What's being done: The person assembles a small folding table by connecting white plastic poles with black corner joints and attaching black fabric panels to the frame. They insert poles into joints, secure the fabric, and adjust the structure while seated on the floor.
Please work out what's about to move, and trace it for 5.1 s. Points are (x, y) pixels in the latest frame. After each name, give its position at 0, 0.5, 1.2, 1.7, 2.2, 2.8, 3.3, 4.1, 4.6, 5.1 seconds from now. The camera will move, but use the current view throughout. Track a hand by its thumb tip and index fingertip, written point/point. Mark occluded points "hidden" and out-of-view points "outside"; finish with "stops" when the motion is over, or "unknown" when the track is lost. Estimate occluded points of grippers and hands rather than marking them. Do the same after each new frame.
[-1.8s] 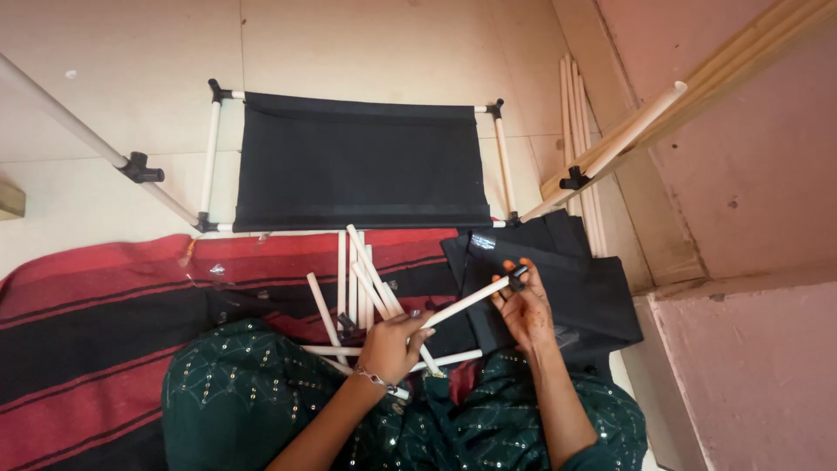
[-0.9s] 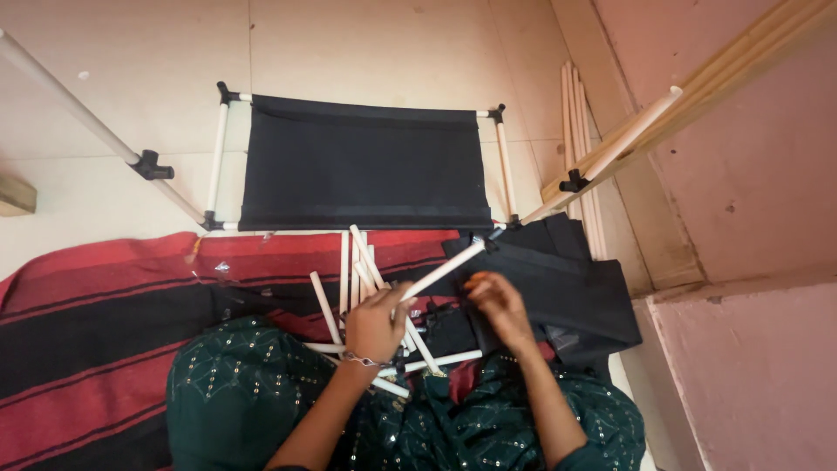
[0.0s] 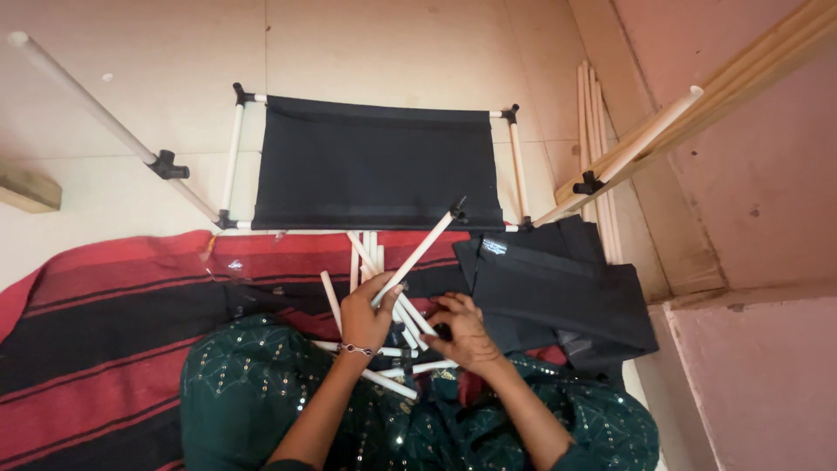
long white pole: (415, 258) (421, 244) (441, 289) (387, 265) (435, 286) stops
black corner joint: (458, 209) (449, 188) (535, 287) hidden hidden hidden hidden (487, 278) stops
short white pole: (417, 318) (456, 286) (459, 318) (448, 310) (481, 296) (447, 287) (434, 305) (458, 305) stops
short white pole: hidden hidden hidden hidden (376, 284) (399, 283) (417, 288) (433, 307) (427, 303) (436, 320)
left hand: (399, 286)/(393, 274) (400, 283)/(414, 276) (405, 309)/(416, 314) (374, 294)/(370, 266) (387, 282)/(372, 283) (421, 291)/(420, 273) (432, 296)/(437, 285) (449, 316)/(454, 304) (445, 309)/(447, 296) (440, 322)/(445, 297)
right hand: (425, 340)/(430, 326) (478, 293)/(477, 282) (547, 265)/(538, 275) (471, 333)/(472, 322) (487, 309)/(485, 309) (448, 307)/(451, 300) (458, 308)/(440, 295) (487, 282)/(491, 269) (489, 282)/(487, 270) (481, 289)/(472, 273)

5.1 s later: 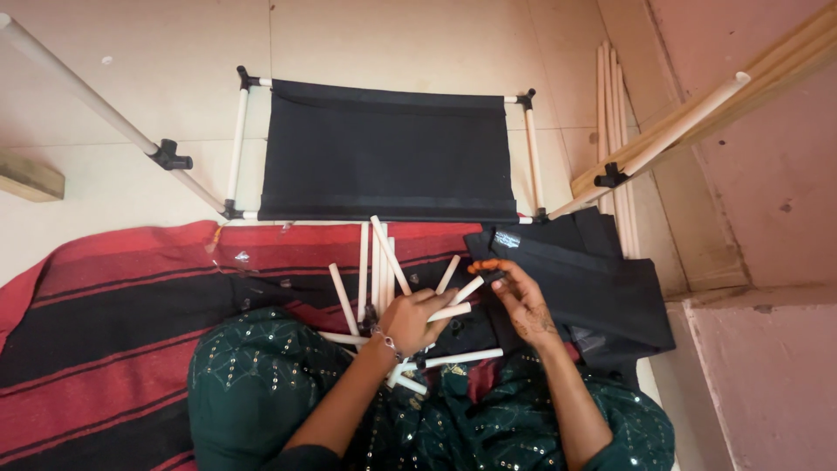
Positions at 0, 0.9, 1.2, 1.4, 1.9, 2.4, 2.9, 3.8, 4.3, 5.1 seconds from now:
short white pole: (463, 294) (468, 293) (469, 294) (467, 296) (472, 295) (477, 298) (524, 292) hidden hidden hidden
short white pole: (445, 314) (451, 320) (447, 314) (450, 319) (456, 320) (458, 317) (405, 279) (469, 283) (509, 264) (571, 269)
left hand: (449, 316)/(455, 290) (454, 318)/(460, 290) (459, 317)/(462, 290) (452, 321)/(461, 292) (464, 318)/(465, 290) (470, 320)/(474, 290) (424, 272)/(432, 275) (513, 269)/(490, 299) (540, 258)/(508, 293) (599, 251)/(563, 280)
right hand: (491, 282)/(482, 266) (495, 278)/(487, 257) (498, 277)/(490, 256) (493, 281)/(485, 262) (499, 277)/(493, 263) (506, 281)/(501, 258) (577, 298)/(583, 287) (481, 301)/(499, 257) (476, 303)/(476, 291) (484, 298)/(498, 262)

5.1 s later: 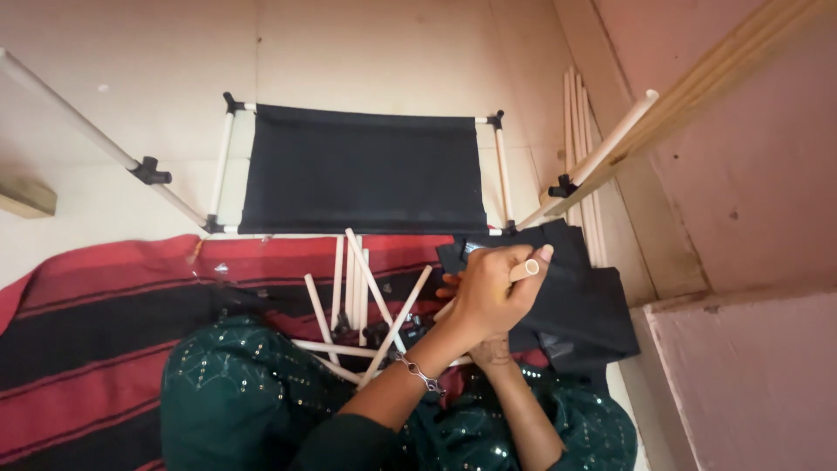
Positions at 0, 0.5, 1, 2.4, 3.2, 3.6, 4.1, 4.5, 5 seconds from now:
black corner joint: hidden hidden hidden hidden hidden hidden hidden (462, 246) (457, 210)
short white pole: hidden hidden hidden hidden hidden hidden hidden (463, 267) (460, 247)
short white pole: (522, 271) (493, 250) (502, 246) (470, 230) (450, 239) (431, 238) (448, 230) (494, 181) (474, 135)
left hand: (545, 253)/(515, 282) (516, 229)/(498, 262) (526, 228)/(505, 259) (493, 214)/(482, 242) (473, 218)/(457, 254) (452, 223)/(449, 260) (471, 205)/(455, 244) (471, 260)/(460, 226) (460, 224)/(450, 197)
right hand: (453, 304)/(467, 270) (581, 160)/(614, 141) (591, 162)/(588, 159) (529, 216)/(535, 195) (505, 234)/(527, 216) (439, 312)/(446, 305) (451, 303)/(453, 284) (464, 278)/(458, 262) (453, 259)/(456, 242)

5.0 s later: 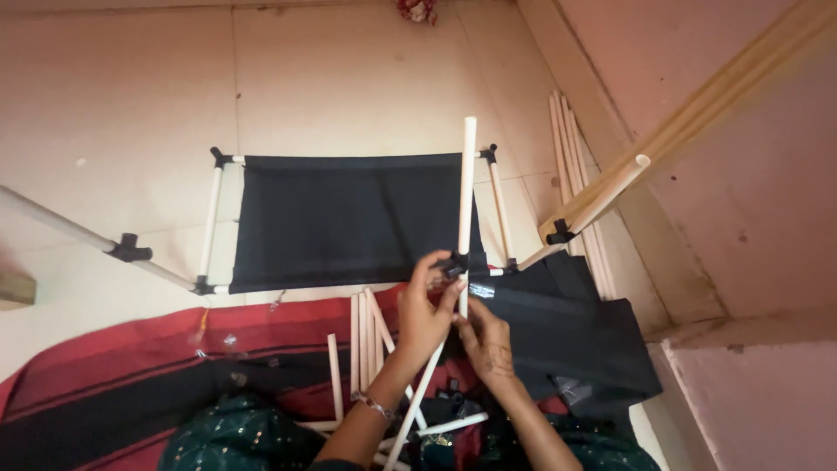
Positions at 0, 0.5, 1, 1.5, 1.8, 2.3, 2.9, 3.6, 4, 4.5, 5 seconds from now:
black corner joint: (456, 264) (525, 177) (546, 115) (528, 102) (520, 102) stops
short white pole: (463, 300) (500, 208) (513, 131) (506, 124) (503, 124) (503, 120) (503, 121) (506, 124) (508, 120) (508, 124) (507, 129)
short white pole: (467, 187) (583, 103) (622, 70) (577, 52) (562, 49) (554, 36) (551, 38) (555, 38) (557, 39) (556, 46) (542, 56)
left hand: (461, 282)/(448, 254) (420, 248)/(396, 216) (414, 246)/(391, 217) stops
right hand: (457, 314)/(459, 294) (493, 214)/(493, 203) (506, 130)/(504, 130) (500, 128)/(499, 126) (500, 129)/(498, 127) (498, 127)/(499, 125) (499, 129)/(496, 128) (495, 127)/(499, 120) (486, 123)/(497, 124) (488, 136)/(500, 134) (478, 151)/(512, 133)

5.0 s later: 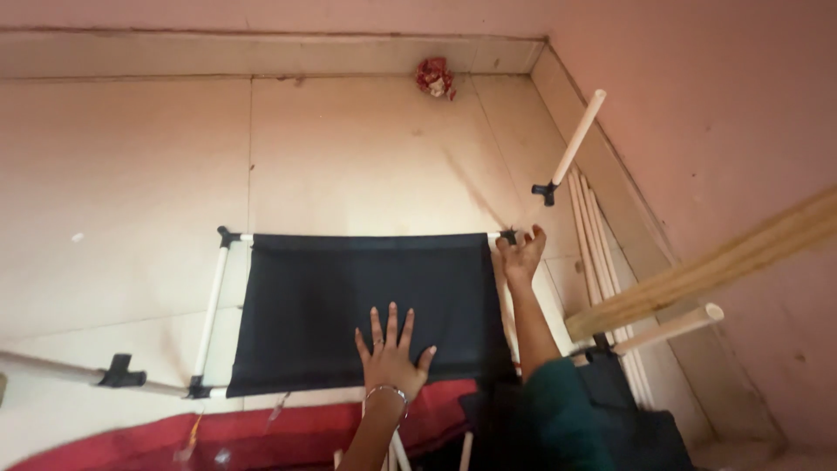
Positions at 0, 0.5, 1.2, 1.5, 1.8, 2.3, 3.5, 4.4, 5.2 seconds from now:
long white pole: (462, 466) (462, 466) (462, 466) (440, 470) (435, 426) (444, 453) outside outside outside
black corner joint: hidden hidden outside outside outside (534, 455) (536, 468) (522, 460) (512, 463)
short white pole: hidden hidden hidden hidden hidden hidden hidden (382, 460) (414, 463)
short white pole: hidden hidden hidden hidden hidden hidden hidden (373, 448) outside
left hand: (434, 346)/(411, 309) (408, 332)/(393, 306) outside outside outside outside outside outside outside
right hand: (499, 237)/(535, 221) (515, 447)/(521, 409) outside outside outside outside/(538, 456) (541, 469)/(540, 452) (529, 460)/(530, 450) (517, 462)/(515, 450)

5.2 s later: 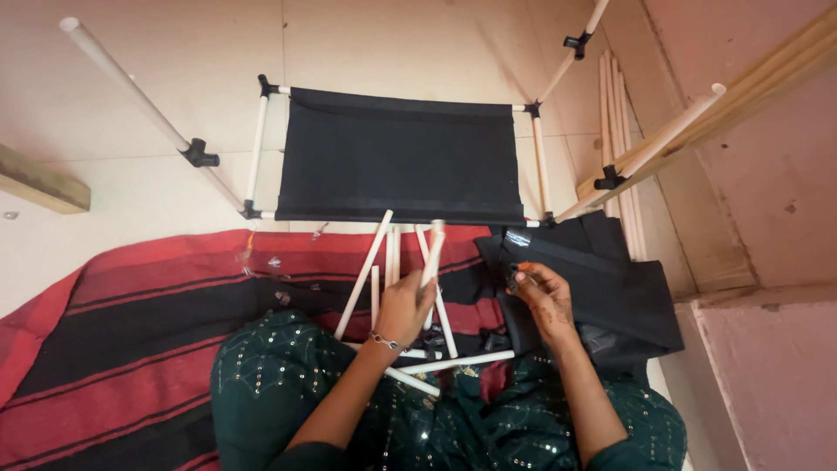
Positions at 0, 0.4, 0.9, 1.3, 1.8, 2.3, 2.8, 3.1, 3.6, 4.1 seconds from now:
black corner joint: (514, 277) (522, 276) (518, 281) (521, 280) (522, 280) (522, 258) (489, 285) hidden hidden hidden
short white pole: (433, 264) (477, 289) (476, 294) (479, 298) (480, 299) (493, 290) (478, 300) hidden hidden hidden
short white pole: (430, 272) (468, 300) (466, 307) (459, 300) (470, 313) (462, 288) (423, 239) (461, 252) (491, 251) (481, 273)
left hand: (434, 282)/(428, 279) (461, 310)/(461, 289) (454, 313)/(459, 291) (464, 318)/(457, 309) (464, 320)/(465, 297) (478, 311)/(481, 302) (448, 261)/(453, 255) (493, 272)/(497, 265) (504, 280)/(497, 266) (493, 287)/(495, 274)
right hand: (519, 276)/(518, 268) (528, 275)/(522, 264) (521, 280)/(516, 271) (526, 279)/(523, 270) (527, 278)/(522, 271) (540, 280)/(532, 252) (494, 295)/(483, 277) (490, 301)/(479, 278) (490, 306)/(478, 281) (482, 303)/(475, 290)

